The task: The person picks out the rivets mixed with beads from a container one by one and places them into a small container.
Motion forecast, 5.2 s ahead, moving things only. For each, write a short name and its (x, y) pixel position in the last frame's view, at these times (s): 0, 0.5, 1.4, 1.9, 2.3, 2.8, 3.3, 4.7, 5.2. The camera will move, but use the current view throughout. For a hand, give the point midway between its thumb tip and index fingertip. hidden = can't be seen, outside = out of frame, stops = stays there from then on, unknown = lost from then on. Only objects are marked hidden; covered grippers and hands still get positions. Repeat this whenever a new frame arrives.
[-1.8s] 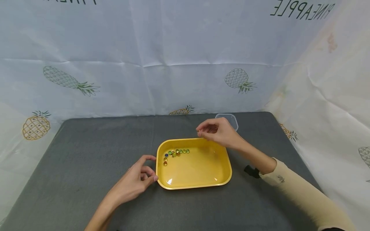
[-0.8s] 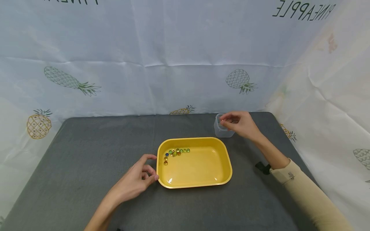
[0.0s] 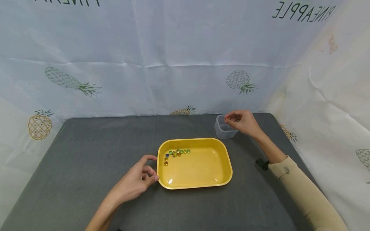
right hand: (226, 121) (226, 121) (213, 124) (196, 138) (186, 145) (179, 151) (176, 153) (176, 159) (176, 161)

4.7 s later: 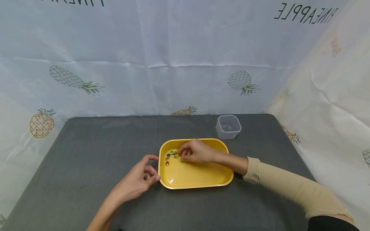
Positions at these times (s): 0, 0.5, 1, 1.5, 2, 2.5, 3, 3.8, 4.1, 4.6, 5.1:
small metal rivet: hidden hidden (179, 159) (179, 160) (180, 156) (184, 151) (191, 140) (206, 127) (213, 123) (223, 120) (226, 120)
right hand: (178, 159) (178, 161) (178, 161) (179, 163) (180, 159) (184, 153) (192, 143) (209, 129) (216, 124) (226, 122) (229, 122)

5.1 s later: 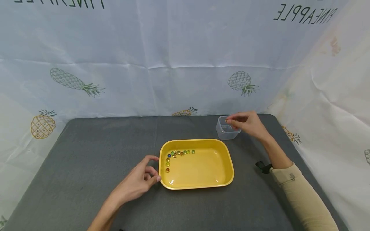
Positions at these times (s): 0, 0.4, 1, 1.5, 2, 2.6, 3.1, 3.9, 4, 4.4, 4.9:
right hand: (229, 123) (229, 123) (228, 123) (228, 123) (228, 123) (227, 123) (224, 123) (217, 124) (215, 125) (207, 130) (197, 138)

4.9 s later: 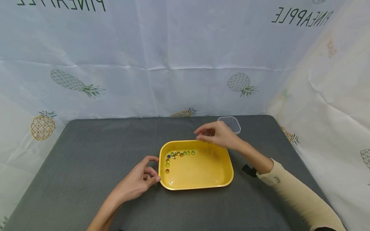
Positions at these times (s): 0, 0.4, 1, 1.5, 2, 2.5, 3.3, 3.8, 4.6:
right hand: (196, 138) (191, 144) (182, 152) (178, 158) (176, 161) (174, 162) stops

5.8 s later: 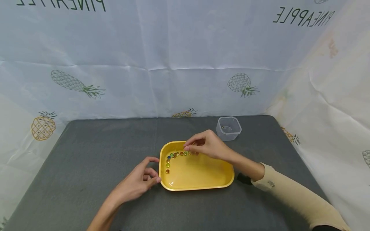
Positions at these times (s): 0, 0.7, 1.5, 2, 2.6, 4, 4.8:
small metal rivet: (184, 148) (195, 139) (214, 124) (224, 119) (228, 119) hidden hidden
right hand: (185, 151) (197, 140) (217, 125) (227, 121) (231, 121) (229, 123) (228, 124)

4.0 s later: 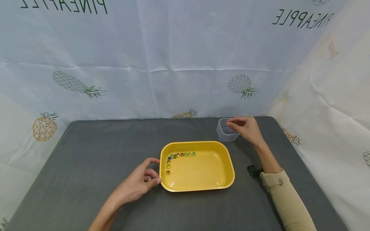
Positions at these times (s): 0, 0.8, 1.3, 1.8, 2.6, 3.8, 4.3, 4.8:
right hand: (229, 124) (228, 125) (228, 124) (223, 124) (209, 127) (183, 144) (179, 149) (177, 153)

